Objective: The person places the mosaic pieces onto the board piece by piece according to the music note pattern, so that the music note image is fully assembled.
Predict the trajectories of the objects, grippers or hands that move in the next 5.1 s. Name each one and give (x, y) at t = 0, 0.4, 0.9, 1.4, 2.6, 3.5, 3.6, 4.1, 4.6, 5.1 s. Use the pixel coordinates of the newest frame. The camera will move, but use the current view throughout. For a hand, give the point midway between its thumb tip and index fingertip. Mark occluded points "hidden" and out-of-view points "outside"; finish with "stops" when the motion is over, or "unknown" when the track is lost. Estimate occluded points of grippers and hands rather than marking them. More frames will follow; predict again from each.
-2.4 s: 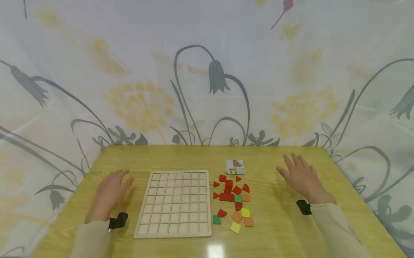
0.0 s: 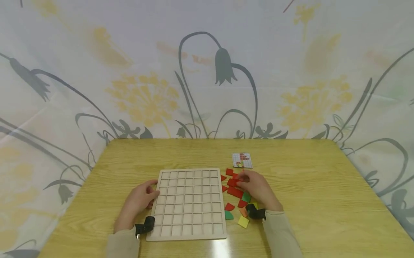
red square tile: (237, 183) (223, 181) (207, 180) (194, 175) stops
right hand: (238, 181) (224, 179) (208, 178) (196, 172) (195, 166) (226, 164) (231, 164) (243, 166) (245, 170) (245, 172)

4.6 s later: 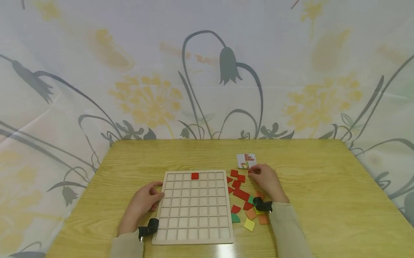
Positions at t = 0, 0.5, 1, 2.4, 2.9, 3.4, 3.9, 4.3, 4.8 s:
red triangle tile: (251, 173) (251, 172) (251, 173) (233, 173) (218, 179) (207, 178) (202, 176) stops
right hand: (250, 172) (250, 173) (251, 173) (234, 172) (218, 177) (208, 176) (203, 173) stops

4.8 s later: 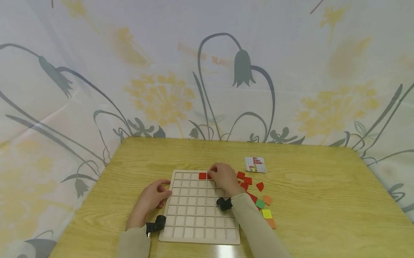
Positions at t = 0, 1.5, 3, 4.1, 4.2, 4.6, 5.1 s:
red square tile: (248, 181) (248, 179) (237, 177) (203, 183) stops
right hand: (210, 172) (247, 176) (238, 175) (205, 180) (204, 181) (204, 182) (206, 179)

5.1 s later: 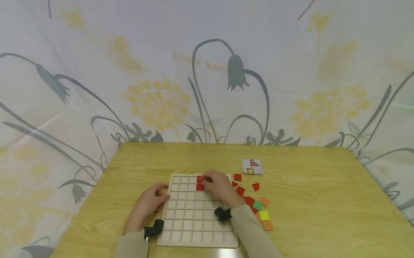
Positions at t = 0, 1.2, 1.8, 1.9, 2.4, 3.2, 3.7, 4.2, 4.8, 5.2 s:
red square tile: (237, 177) (237, 177) (239, 178) (240, 177) (244, 177) (243, 175) (215, 183) (209, 186) stops
right hand: (203, 181) (233, 180) (236, 179) (237, 177) (243, 178) (240, 176) (215, 179) (209, 182) stops

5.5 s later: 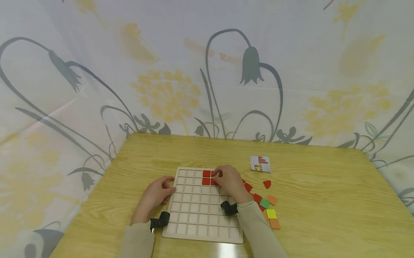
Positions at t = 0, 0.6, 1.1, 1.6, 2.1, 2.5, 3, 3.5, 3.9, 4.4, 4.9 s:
red triangle tile: (243, 191) (243, 191) (243, 191) (243, 190) (243, 191) (243, 191) (247, 189) (252, 179) (234, 180) (223, 182) (222, 182)
right hand: (215, 176) (232, 173) (244, 182) (243, 190) (242, 192) (244, 193) (246, 191) (250, 181) (235, 178) (223, 180) (223, 179)

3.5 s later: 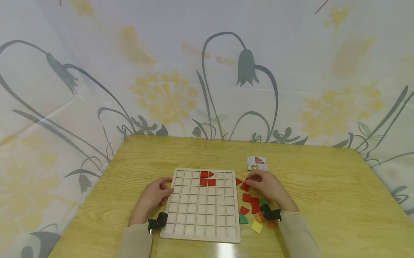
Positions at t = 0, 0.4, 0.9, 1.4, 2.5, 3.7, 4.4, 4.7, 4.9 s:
red triangle tile: (249, 179) (231, 180) (220, 182) stops
red square tile: (254, 201) (254, 201) (254, 201) (254, 201) (254, 201) (255, 201) (255, 196) (250, 189) (240, 188)
right hand: (247, 181) (232, 178) (220, 181) (220, 179) (237, 174) (255, 200) (253, 197) (247, 190) (239, 189)

